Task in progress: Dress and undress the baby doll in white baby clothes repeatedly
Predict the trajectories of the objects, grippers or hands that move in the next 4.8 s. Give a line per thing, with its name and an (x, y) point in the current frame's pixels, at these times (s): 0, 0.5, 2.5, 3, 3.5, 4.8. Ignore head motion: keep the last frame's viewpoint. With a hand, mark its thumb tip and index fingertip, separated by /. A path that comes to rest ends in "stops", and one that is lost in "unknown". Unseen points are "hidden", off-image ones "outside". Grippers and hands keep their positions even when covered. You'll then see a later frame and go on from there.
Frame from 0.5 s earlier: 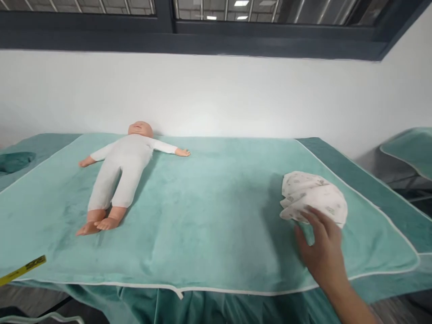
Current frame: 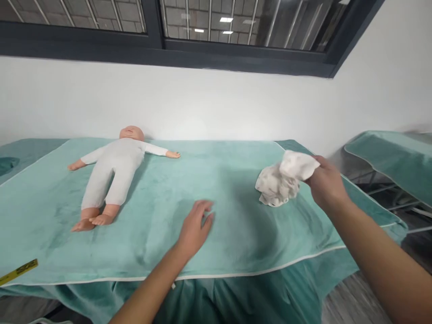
white baby wrap shirt: hidden (201, 189) (219, 185) (217, 182) (183, 198) (210, 188)
white patterned baby pants: (286, 176) (220, 164) (302, 198) (289, 194) stops
left hand: (211, 219)/(215, 210) (205, 192)/(200, 178) (191, 193)/(189, 188) (209, 191)/(212, 179) (174, 133)/(181, 136) (133, 169)/(147, 160)
right hand: (300, 166)/(297, 162) (213, 174)/(213, 158) (324, 172)/(329, 164) (228, 183)/(222, 176) (177, 159)/(176, 160) (269, 161)/(255, 158)

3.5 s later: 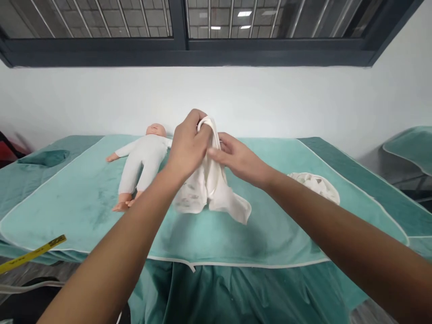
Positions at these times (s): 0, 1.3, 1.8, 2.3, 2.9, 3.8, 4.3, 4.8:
white baby wrap shirt: (211, 184) (233, 179) (225, 194) (224, 194) (221, 172) (222, 167) (226, 168) (228, 170)
left hand: (204, 126)/(210, 128) (167, 158)/(177, 151) (190, 167)/(192, 161) (209, 171)/(200, 164) (207, 154)/(203, 144) (214, 162)/(209, 156) (213, 168)/(211, 162) (212, 168)/(211, 163)
right hand: (209, 148)/(205, 150) (295, 154)/(279, 151) (253, 163)/(250, 161) (236, 170)/(237, 166) (233, 157)/(237, 143) (219, 168)/(220, 162) (267, 163)/(270, 164) (273, 147)/(274, 148)

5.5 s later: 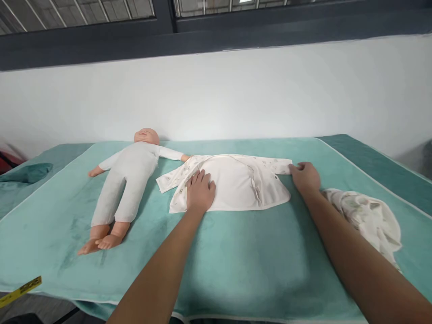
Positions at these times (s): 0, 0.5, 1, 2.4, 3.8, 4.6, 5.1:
white baby wrap shirt: (229, 184) (230, 183) (231, 184) (222, 182) (216, 185) (219, 184) (224, 185)
left hand: (211, 183)/(210, 176) (210, 183)/(210, 177) (210, 183)/(210, 177) (158, 179)/(166, 172) (180, 203)/(189, 200) (180, 210)/(189, 207) (180, 210)/(186, 213)
right hand: (288, 167)/(292, 163) (301, 170)/(302, 161) (274, 171)/(273, 170) (210, 195)/(207, 184) (216, 217)/(209, 207) (267, 202)/(261, 201) (277, 203)/(271, 206)

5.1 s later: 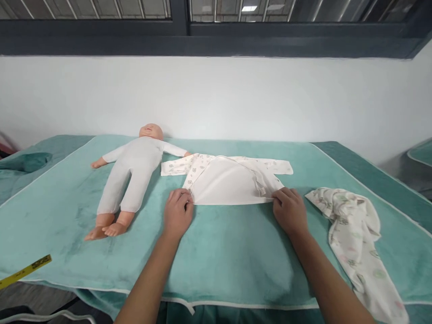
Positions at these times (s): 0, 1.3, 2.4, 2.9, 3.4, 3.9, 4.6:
white baby wrap shirt: (229, 180) (227, 187) (232, 184) (233, 185) (232, 186) (229, 185) (229, 190)
left hand: (187, 202)/(193, 205) (187, 201)/(193, 201) (183, 203)/(190, 201) (183, 203)/(191, 200) (181, 204)/(188, 200) (181, 203)/(189, 200) (183, 212)/(192, 212)
right hand: (277, 198)/(271, 201) (230, 169)/(232, 162) (189, 184)/(194, 178) (185, 191)/(186, 190) (217, 183)/(222, 172) (233, 187)/(236, 177) (213, 223)/(209, 205)

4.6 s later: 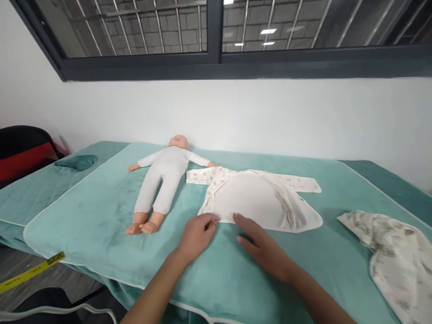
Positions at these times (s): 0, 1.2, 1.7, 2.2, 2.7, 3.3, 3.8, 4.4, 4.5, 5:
baby doll: (169, 167) (171, 159) (246, 181) (254, 184) (256, 190) (262, 192) (267, 194) (267, 193) (265, 191) (258, 188)
white baby wrap shirt: (253, 200) (253, 200) (253, 200) (253, 200) (228, 208) (228, 207) (224, 202) (225, 203) (227, 204) (222, 203)
left hand: (209, 219)/(218, 220) (156, 159)/(166, 162) (232, 178)/(237, 179) (236, 181)/(237, 193) (222, 186)/(226, 184) (208, 183)/(211, 182) (207, 170)/(205, 171) (219, 177)/(219, 172) (226, 182)/(220, 173) (222, 177)/(224, 176)
right hand: (238, 234)/(233, 215) (172, 134)/(180, 139) (242, 151)/(248, 162) (248, 159)/(251, 163) (218, 173)/(221, 171) (219, 179)/(224, 178) (223, 177)/(232, 178) (285, 181)/(287, 195) (288, 183)/(285, 197) (277, 185)/(275, 183)

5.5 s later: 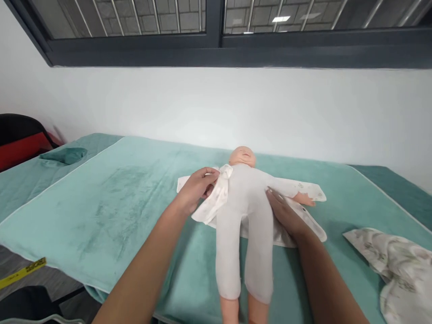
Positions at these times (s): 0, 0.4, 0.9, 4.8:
baby doll: (245, 193) (244, 193) (241, 194) (249, 204)
white baby wrap shirt: (215, 198) (217, 179) (217, 188) (230, 199)
left hand: (220, 177)/(220, 179) (221, 197)/(222, 194) (222, 186)/(221, 193) (180, 193)/(186, 184)

